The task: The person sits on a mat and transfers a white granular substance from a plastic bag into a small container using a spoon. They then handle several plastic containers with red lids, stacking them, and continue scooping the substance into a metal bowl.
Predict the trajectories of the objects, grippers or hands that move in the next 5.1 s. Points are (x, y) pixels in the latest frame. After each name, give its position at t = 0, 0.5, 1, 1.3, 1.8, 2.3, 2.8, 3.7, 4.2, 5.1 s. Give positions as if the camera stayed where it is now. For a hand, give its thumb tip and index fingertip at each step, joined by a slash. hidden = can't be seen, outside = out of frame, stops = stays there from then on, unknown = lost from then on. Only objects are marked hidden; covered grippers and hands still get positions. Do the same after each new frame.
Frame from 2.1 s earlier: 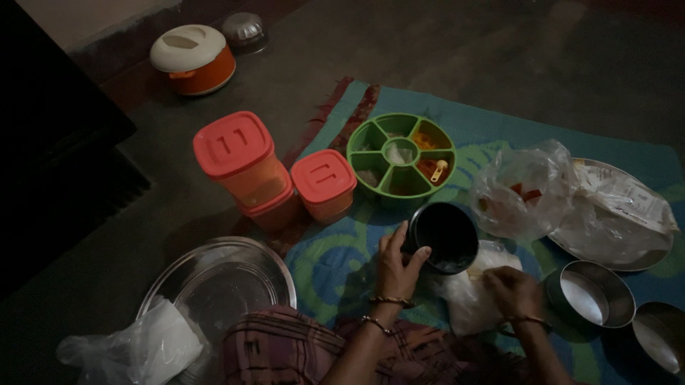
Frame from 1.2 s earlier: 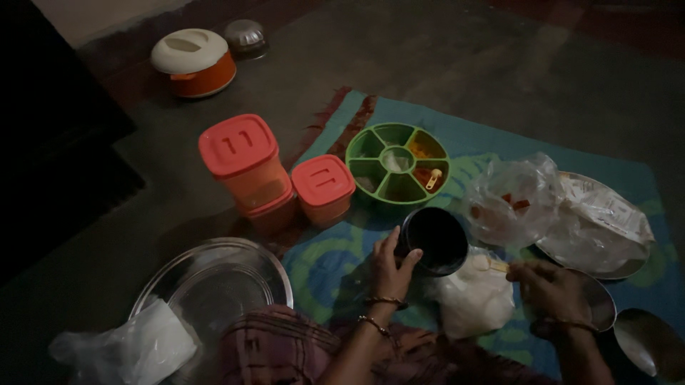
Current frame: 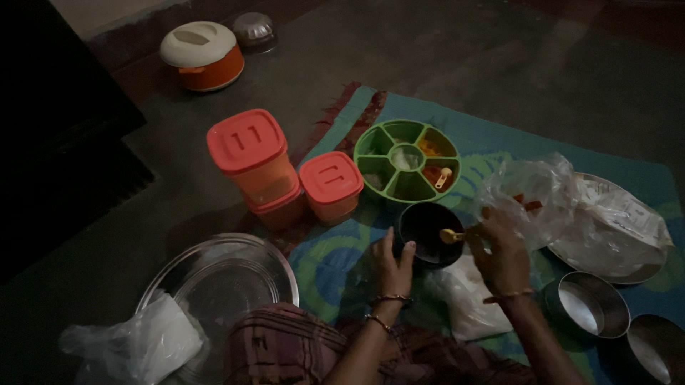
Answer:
small yellow plastic spoon: (456, 236) (477, 237) (488, 269) (489, 277) (487, 278) (487, 278) (487, 278) (487, 278) (487, 278) (488, 271)
plastic bag of white granules: (472, 298) (472, 298) (485, 294) (484, 292) (485, 291) (484, 290) (483, 289) (486, 290) (485, 288) (490, 302)
left hand: (412, 244)/(390, 229) (391, 242)/(382, 245) (474, 309)/(463, 287) (502, 318)/(477, 288) (500, 313)/(503, 308) (504, 330)/(493, 322) (505, 318)/(496, 316) (495, 322)/(497, 317) (491, 324)/(488, 321) (395, 231)/(372, 224)
right hand: (471, 239)/(470, 231) (497, 238)/(500, 232) (495, 263)/(494, 255) (502, 264)/(505, 258) (514, 286)/(523, 296) (518, 296)/(509, 298) (516, 282)/(516, 289) (510, 282)/(531, 278) (521, 278)/(530, 278) (489, 266)/(495, 261)

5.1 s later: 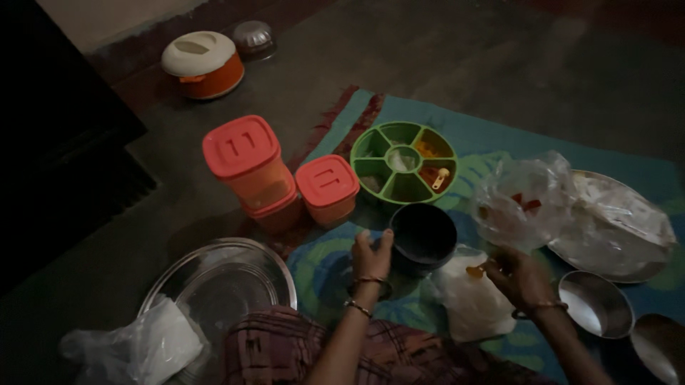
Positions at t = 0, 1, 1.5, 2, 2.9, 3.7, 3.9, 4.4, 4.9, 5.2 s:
small black round container: (423, 237) (455, 253) (453, 249) (453, 249) (447, 247) (451, 248) stops
small yellow plastic spoon: (481, 271) (497, 289) (507, 284) (505, 263) (521, 256) (486, 288) (495, 290) (519, 275) (487, 263) (480, 268)
left hand: (391, 232)/(369, 225) (438, 261)/(421, 240) (433, 256)/(416, 237) (433, 256)/(416, 237) (428, 254)/(409, 232) (434, 258)/(412, 229) stops
right hand: (487, 266)/(494, 261) (503, 289)/(505, 288) (520, 281)/(522, 284) (531, 264)/(527, 268) (539, 257)/(541, 254) (498, 288)/(494, 286) (505, 285)/(504, 287) (539, 274)/(537, 273) (499, 271)/(505, 265) (497, 274)/(499, 272)

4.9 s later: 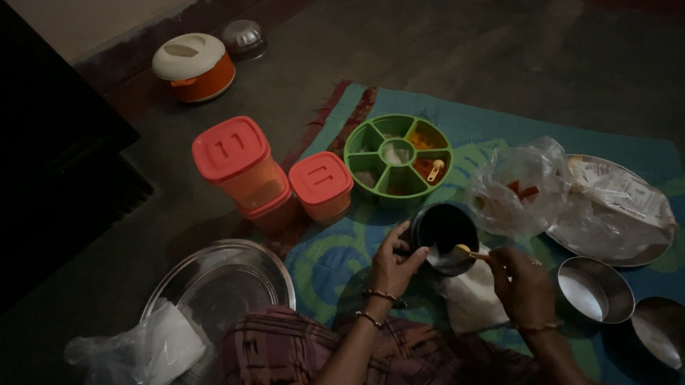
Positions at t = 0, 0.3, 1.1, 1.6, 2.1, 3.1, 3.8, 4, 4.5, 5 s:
small yellow plastic spoon: (473, 253) (467, 258) (491, 279) (487, 282) (510, 269) (474, 242) (478, 272) (474, 278) (493, 274) (492, 255)
right hand: (489, 260)/(495, 254) (488, 263)/(490, 261) (498, 273)/(503, 272) (494, 276)/(490, 282) (526, 263)/(526, 271) (496, 258)/(502, 252) (486, 276)/(489, 273) (487, 280)/(486, 277) (506, 270)/(512, 273) (519, 256)/(518, 257)

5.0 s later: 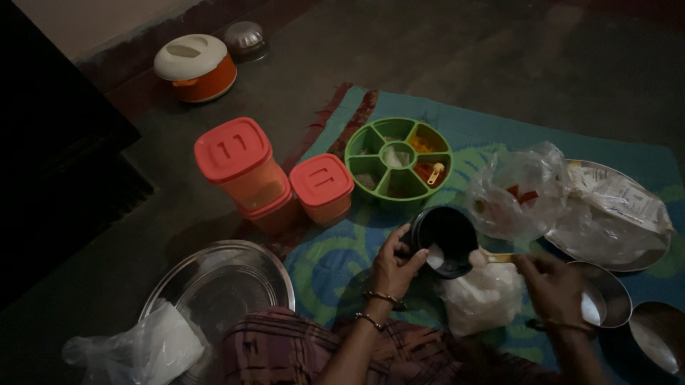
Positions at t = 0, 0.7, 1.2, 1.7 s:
small yellow plastic spoon: (492, 258) (488, 245) (484, 276) (483, 285)
right hand: (519, 258)/(518, 260) (507, 260)/(513, 254) (497, 283)/(500, 279) (495, 284)/(492, 283)

